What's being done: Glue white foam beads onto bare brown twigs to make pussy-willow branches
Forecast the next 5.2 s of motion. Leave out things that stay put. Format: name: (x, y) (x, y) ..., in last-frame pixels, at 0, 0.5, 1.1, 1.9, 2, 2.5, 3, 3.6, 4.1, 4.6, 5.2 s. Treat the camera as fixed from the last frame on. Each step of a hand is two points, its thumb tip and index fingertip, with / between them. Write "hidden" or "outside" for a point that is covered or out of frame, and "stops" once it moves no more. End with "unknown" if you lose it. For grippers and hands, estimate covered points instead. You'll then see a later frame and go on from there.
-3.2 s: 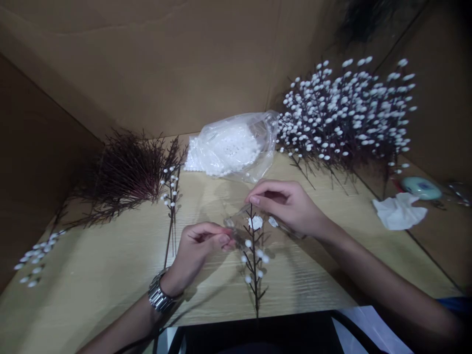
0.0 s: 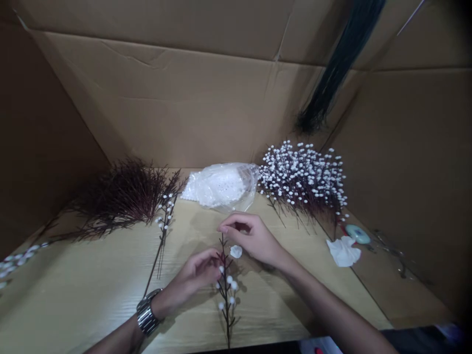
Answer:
brown twig with white buds: (226, 288) (220, 287) (217, 279) (218, 277) (219, 278) (212, 276) (209, 275) (205, 273) (203, 273) stops
white foam bead: hidden hidden hidden (232, 230) (221, 227) (227, 227) (232, 228) (220, 247) stops
left hand: (223, 268)/(228, 264) (221, 257)/(221, 263) (218, 254)/(220, 260) (223, 260)/(219, 267) (224, 259)/(220, 267) (221, 257)/(218, 267) (216, 252)/(212, 260) (218, 253)/(210, 263) (217, 251)/(215, 260) (218, 249)/(220, 257) (218, 252)/(219, 257)
right hand: (220, 228)/(218, 231) (219, 186)/(220, 183) (217, 187)/(217, 188) (229, 235)/(227, 232) (219, 230)/(219, 230) (212, 226)/(212, 230) (233, 229)/(230, 223) (226, 253)/(215, 246) stops

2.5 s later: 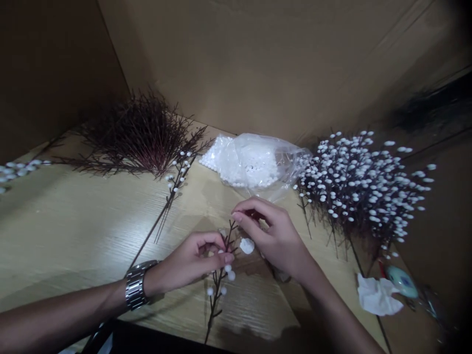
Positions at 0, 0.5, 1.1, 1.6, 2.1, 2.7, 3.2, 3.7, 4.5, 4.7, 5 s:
brown twig with white buds: (220, 278) (214, 271) (210, 265) (206, 262) (208, 261) (207, 260) (207, 260) (208, 260) (223, 276) (228, 281) (224, 283)
white foam bead: (254, 223) (260, 226) (235, 242) (236, 241) (235, 241) (233, 240) (233, 241) (232, 241) (235, 254) (234, 250) (228, 249)
left hand: (234, 255)/(227, 263) (230, 246)/(222, 252) (230, 247)/(218, 253) (231, 243)/(225, 251) (232, 242)/(231, 251) (231, 246)/(231, 252) (231, 242)/(232, 252) (231, 239)/(233, 250) (232, 245)/(239, 257) (215, 225)/(236, 249) (235, 244)/(236, 262)
right hand: (236, 214)/(234, 219) (262, 228)/(261, 219) (240, 249)/(232, 240) (239, 246)/(233, 239) (238, 246)/(232, 237) (238, 247)/(233, 237) (238, 247)/(232, 238) (236, 247)/(230, 238) (253, 216)/(254, 220) (257, 216)/(258, 221) (244, 215)/(245, 219)

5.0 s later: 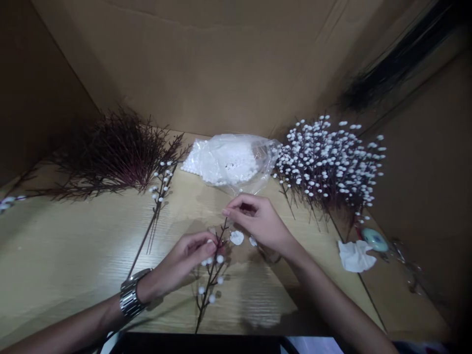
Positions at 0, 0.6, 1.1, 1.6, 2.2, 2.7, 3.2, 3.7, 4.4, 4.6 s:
brown twig with white buds: (212, 273) (207, 273) (206, 273) (207, 271) (208, 267) (208, 266) (206, 266) stops
white foam bead: (212, 243) (205, 244) (204, 244) (204, 241) (204, 240) stops
left hand: (218, 238)/(223, 254) (220, 246)/(218, 251) (219, 246)/(216, 252) (219, 244)/(216, 249) (218, 242)/(217, 247) (218, 242)/(215, 248) stops
right hand: (223, 210)/(225, 214) (245, 166)/(242, 164) (232, 167)/(236, 165) (241, 163)/(238, 165) (226, 235)/(222, 230) (228, 237)/(222, 231) (227, 240)/(222, 232) (226, 242)/(220, 235) (233, 163)/(228, 162) (231, 162)/(228, 164)

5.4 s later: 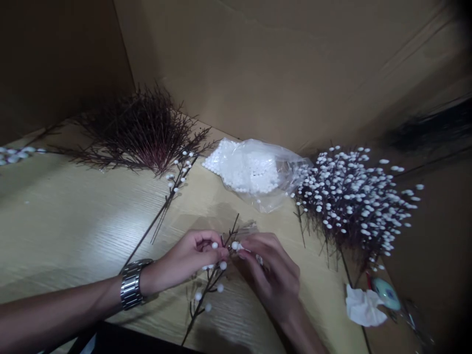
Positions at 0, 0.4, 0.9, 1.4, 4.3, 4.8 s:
brown twig with white buds: (211, 279) (211, 280) (209, 281) (206, 281) (208, 303) (224, 325)
white foam bead: (240, 247) (232, 246) (230, 247) (231, 249) hidden hidden
left hand: (230, 250)/(223, 258) (231, 252)/(223, 260) (232, 254)/(224, 260) (230, 256)/(225, 260) (237, 275)/(224, 276) (241, 309)/(229, 301)
right hand: (245, 254)/(242, 246) (239, 255)/(231, 244) (239, 255)/(228, 244) (240, 256)/(228, 248) (319, 293)/(301, 267) (263, 263)/(256, 259)

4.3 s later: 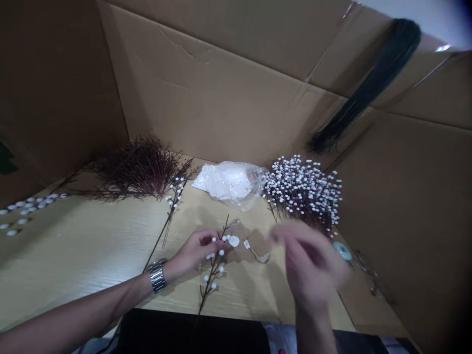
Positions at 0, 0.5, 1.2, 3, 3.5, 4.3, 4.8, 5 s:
brown twig with white buds: (212, 267) (224, 272) (225, 268) (209, 235) (214, 245) (208, 249) (201, 252) (201, 251)
left hand: (227, 243)/(220, 251) (233, 260)/(226, 265) (218, 229)/(218, 228) (211, 212)/(211, 215) (218, 222)/(214, 230) (219, 228)/(216, 233) stops
right hand: (262, 225)/(255, 219) (239, 227)/(237, 231) (232, 217)/(231, 223) unknown

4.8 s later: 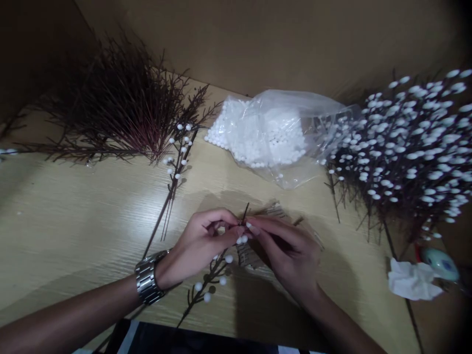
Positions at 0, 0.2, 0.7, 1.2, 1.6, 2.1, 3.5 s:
brown twig with white buds: (215, 268) (215, 269) (217, 270) (219, 266) (217, 271) (229, 273) (241, 273)
white foam bead: hidden hidden hidden hidden hidden (267, 197) (251, 221)
left hand: (244, 229)/(241, 235) (245, 228)/(242, 233) (246, 226)/(240, 236) (242, 221)/(236, 233) (243, 226)/(239, 236) (237, 220)/(240, 230) (247, 236)/(246, 237)
right hand: (254, 229)/(247, 221) (254, 229)/(247, 222) (278, 216)/(277, 196) (271, 143)/(267, 144) (279, 158)/(264, 158) (252, 203)/(252, 210) (255, 223)/(249, 217)

